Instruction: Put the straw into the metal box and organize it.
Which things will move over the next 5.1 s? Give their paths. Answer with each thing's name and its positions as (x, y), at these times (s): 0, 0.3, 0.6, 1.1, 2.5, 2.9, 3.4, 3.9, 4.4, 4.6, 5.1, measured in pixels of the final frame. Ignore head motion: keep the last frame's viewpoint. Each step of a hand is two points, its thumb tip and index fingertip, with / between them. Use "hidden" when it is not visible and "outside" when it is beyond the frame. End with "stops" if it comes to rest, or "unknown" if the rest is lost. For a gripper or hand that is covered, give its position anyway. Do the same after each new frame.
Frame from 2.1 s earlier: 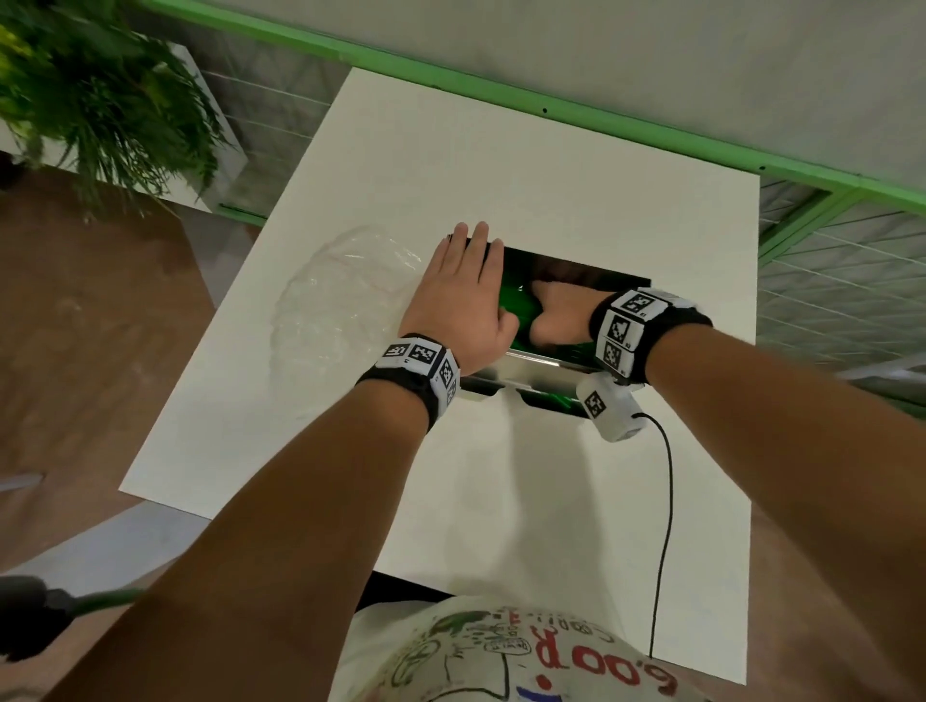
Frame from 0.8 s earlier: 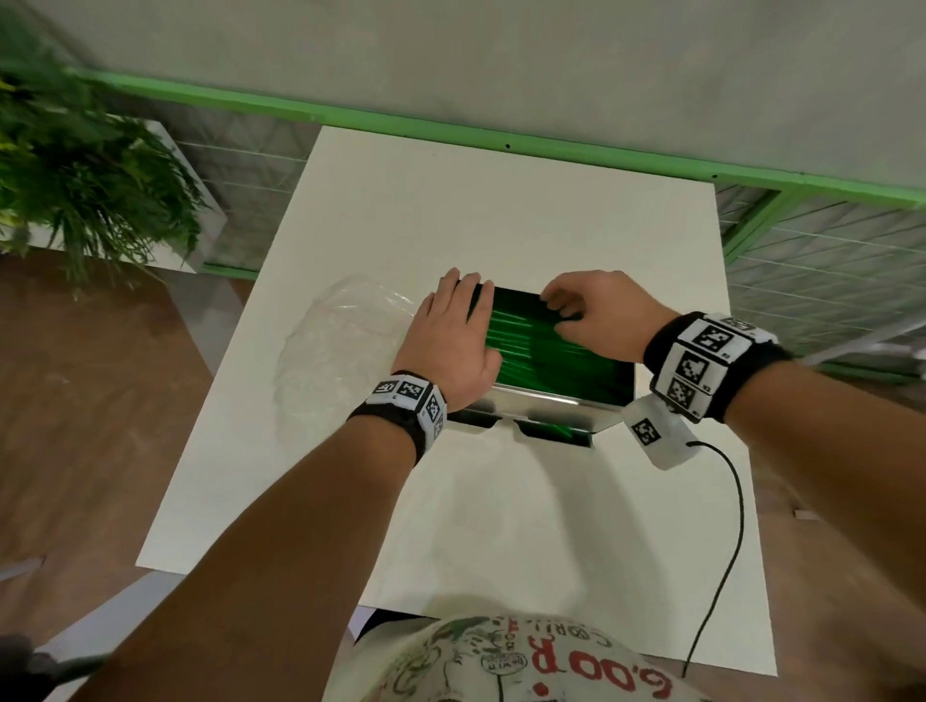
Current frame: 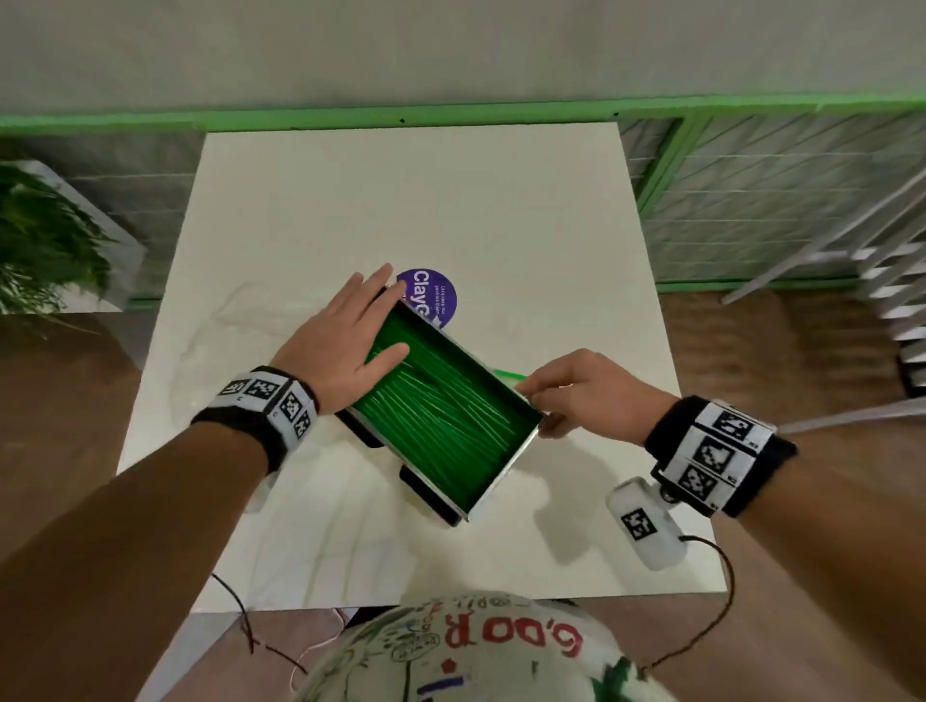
single green straw: (508, 376) (508, 376) (528, 423) (507, 347) (485, 354) (574, 410) (288, 311) hidden hidden hidden hidden
single green straw: hidden hidden hidden hidden (514, 435) (573, 404) (470, 280) hidden hidden hidden hidden
left hand: (406, 344)/(398, 280) (412, 350)/(402, 285) (412, 351)/(395, 291) (412, 355)/(393, 290) (410, 353)/(391, 291) (390, 333)/(388, 283) (344, 343)/(352, 318) (324, 390)/(306, 330) (332, 388)/(365, 339) (322, 386)/(341, 332) (322, 383)/(337, 337)
right hand: (539, 398)/(518, 398) (554, 399)/(540, 376) (496, 403)/(490, 398) (505, 396)/(506, 398) (496, 415)/(500, 415) (614, 440)/(623, 445) (501, 363)/(475, 365) (475, 397)/(480, 397) (426, 387)/(400, 387) (414, 435)/(389, 448) (404, 427)/(393, 433)

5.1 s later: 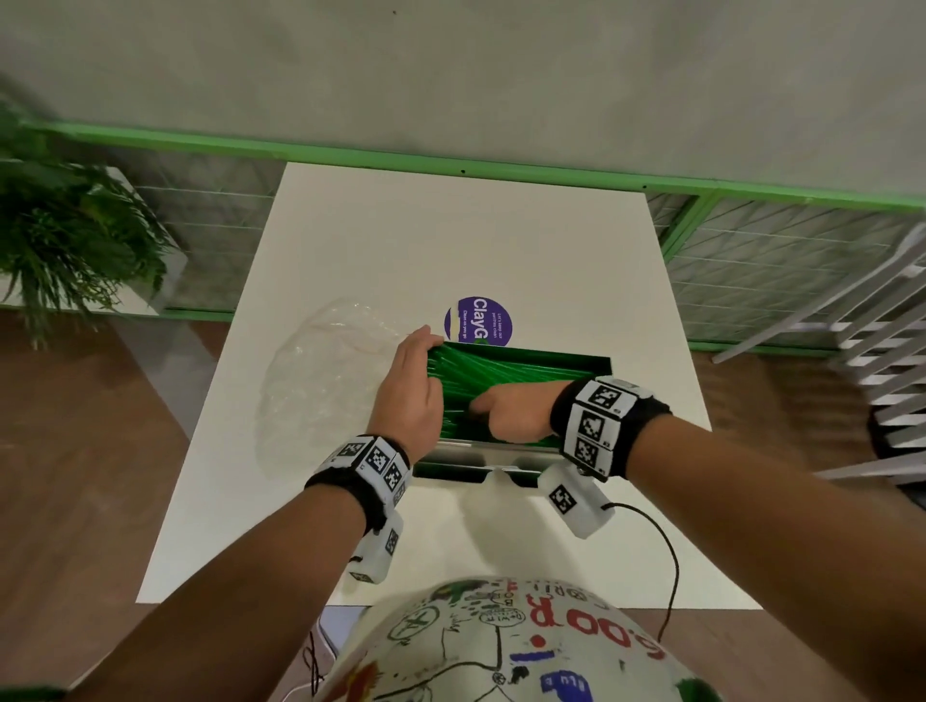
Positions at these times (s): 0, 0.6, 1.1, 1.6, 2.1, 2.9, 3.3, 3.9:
left hand: (422, 381)/(438, 341) (423, 381)/(433, 331) (423, 383)/(435, 335) (428, 382)/(442, 339) (429, 383)/(442, 341) (429, 381)/(449, 361) (429, 381)/(451, 359) (428, 381)/(444, 349)
right hand: (502, 423)/(481, 432) (514, 427)/(479, 395) (485, 382)/(477, 381) (508, 417)/(484, 380) (488, 413)/(483, 392) (486, 425)/(476, 401) (501, 420)/(484, 367) (501, 423)/(500, 394)

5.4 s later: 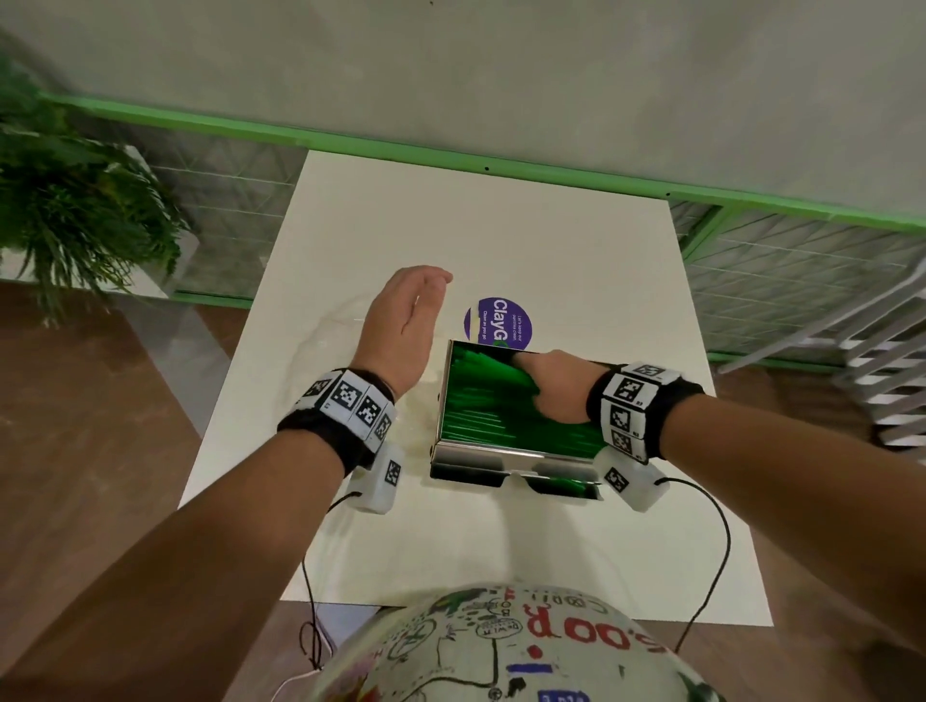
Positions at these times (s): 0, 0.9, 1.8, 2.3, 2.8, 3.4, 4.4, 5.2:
left hand: (430, 281)/(448, 281) (462, 372)/(495, 339) (461, 377)/(495, 339) stops
right hand: (542, 395)/(513, 371) (521, 397)/(508, 426) (507, 417)/(518, 432) (544, 397)/(547, 392) (551, 434)/(526, 416) (546, 409)/(556, 380) (554, 413)/(522, 393) (489, 418)/(521, 450)

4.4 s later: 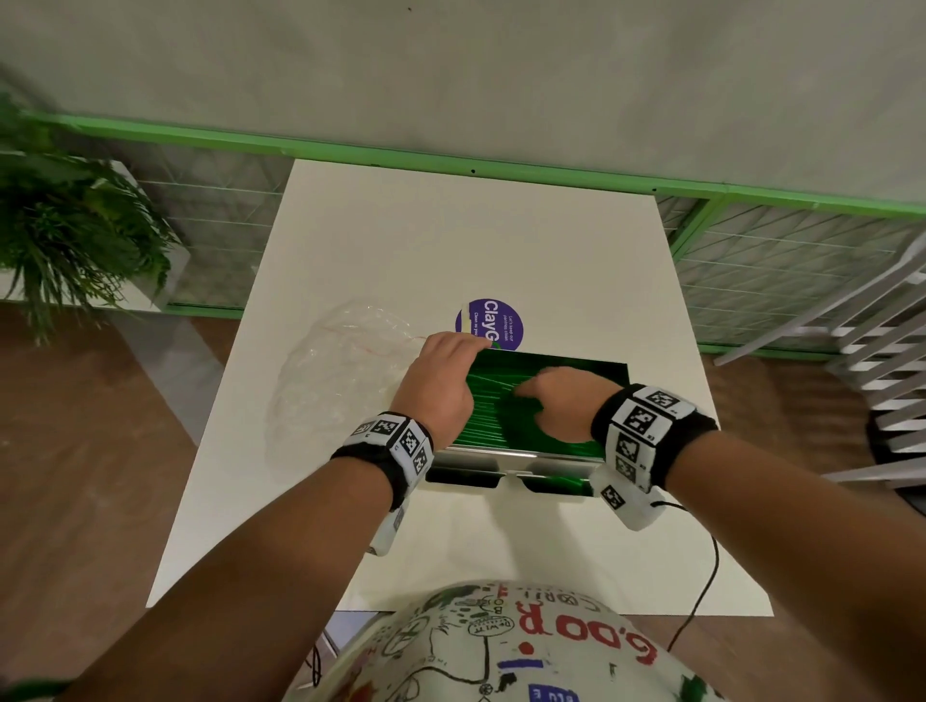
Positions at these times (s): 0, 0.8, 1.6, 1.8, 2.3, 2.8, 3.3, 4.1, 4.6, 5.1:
bunch of green straws: hidden hidden hidden hidden hidden hidden (500, 409) (539, 359) (509, 347) (498, 368)
left hand: (450, 381)/(483, 343) (447, 383)/(484, 343) (449, 383)/(484, 344) (452, 380)/(484, 341) (453, 381)/(484, 342) (453, 381)/(485, 342) (433, 320)/(442, 314) (433, 325)/(449, 333) (416, 327)/(429, 320) (416, 329)/(425, 320)
right hand: (546, 412)/(514, 392) (481, 419)/(514, 450) (504, 436)/(512, 450) (502, 443)/(505, 452) (498, 441)/(505, 458) (497, 449)/(502, 458) (496, 455)/(499, 436) (520, 392)/(516, 396) (507, 375)/(499, 361) (486, 403)/(483, 370)

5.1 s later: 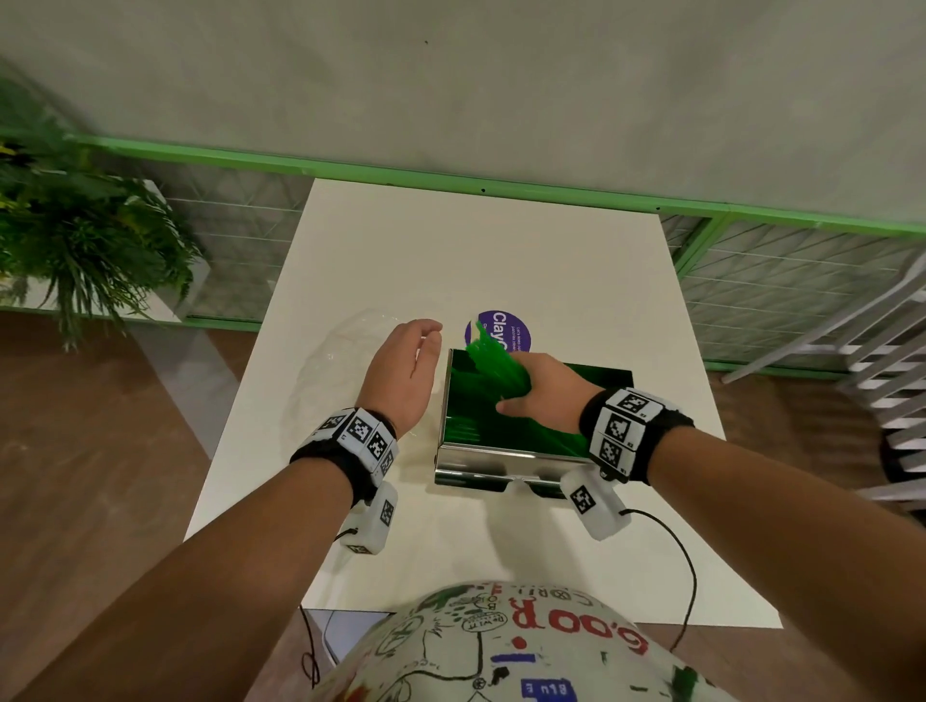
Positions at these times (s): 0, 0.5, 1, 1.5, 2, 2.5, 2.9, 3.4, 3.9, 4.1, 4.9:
metal straw dispenser box: (530, 423) (530, 423) (530, 423) (530, 423) (530, 423) (530, 423) (537, 423) (531, 424) (533, 423) (539, 420) (558, 350)
bunch of green straws: (506, 373) (527, 354) (517, 346) (511, 403) (535, 411) hidden hidden hidden hidden hidden hidden
left hand: (429, 334)/(437, 327) (442, 341)/(451, 334) (433, 345)/(443, 337) (470, 380)/(477, 339) (498, 421)/(504, 408) (482, 394)/(495, 392) (477, 351)/(498, 330) (458, 378)/(449, 386) (465, 379)/(448, 400) (452, 413)/(459, 418) (461, 387)/(478, 333)
right hand: (495, 407)/(491, 375) (515, 386)/(511, 377) (507, 373)/(496, 360) (519, 424)/(509, 384) (566, 447)/(551, 393) (569, 425)/(560, 382) (552, 425)/(550, 405) (543, 432)/(517, 404) (555, 392)/(539, 396) (606, 414)/(621, 401) (657, 410)/(651, 320)

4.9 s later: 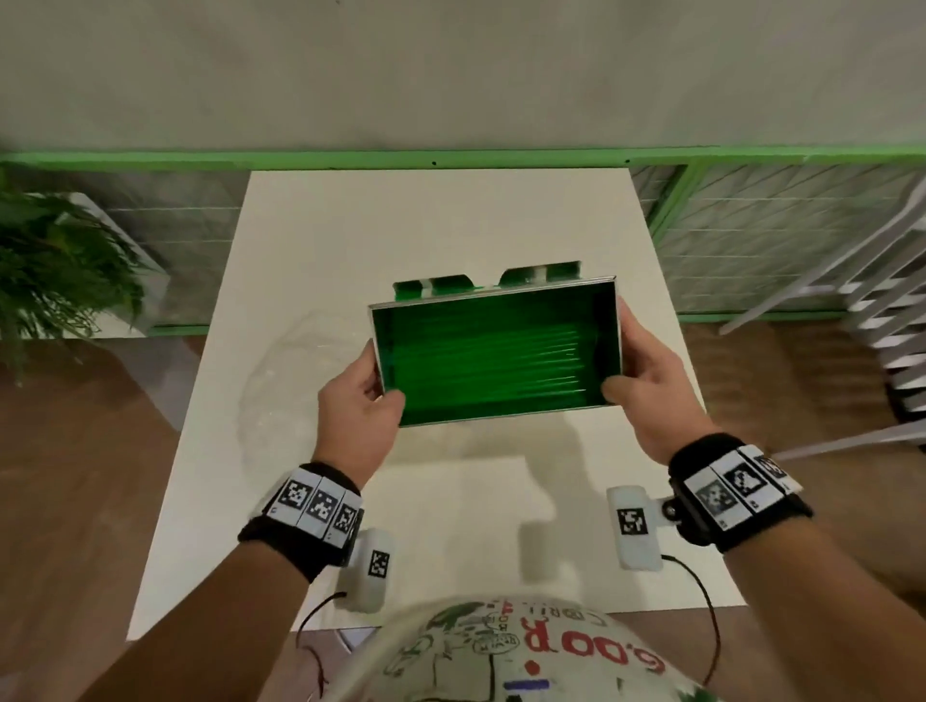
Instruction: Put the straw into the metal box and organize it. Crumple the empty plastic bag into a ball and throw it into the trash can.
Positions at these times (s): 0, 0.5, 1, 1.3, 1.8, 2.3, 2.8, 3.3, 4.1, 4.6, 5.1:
metal straw dispenser box: (496, 347) (516, 397) (524, 367) (515, 383) (478, 394) (487, 383) (475, 361) (464, 365) stops
clear plastic bag: (294, 394) (294, 394) (294, 394) (294, 394) (294, 394) (294, 394) (294, 394) (294, 394) (387, 340) (387, 304) (353, 283)
left hand: (397, 398)/(410, 336) (403, 400)/(412, 403) (424, 385)/(437, 382) (414, 393)/(432, 385) (368, 406)/(395, 379) (388, 399)/(409, 374) (389, 366)/(398, 335) (341, 480)/(274, 399) (374, 378)/(345, 301) (357, 361)/(371, 300) (332, 314)/(280, 216)
right hand: (613, 401)/(600, 301) (625, 381)/(583, 342) (616, 361)/(595, 311) (606, 367)/(592, 341) (575, 403)/(573, 400) (605, 375)/(593, 384) (578, 361)/(564, 360) (567, 342)/(586, 311) (339, 380)/(304, 372) (336, 297)/(299, 295) (359, 278)/(322, 307)

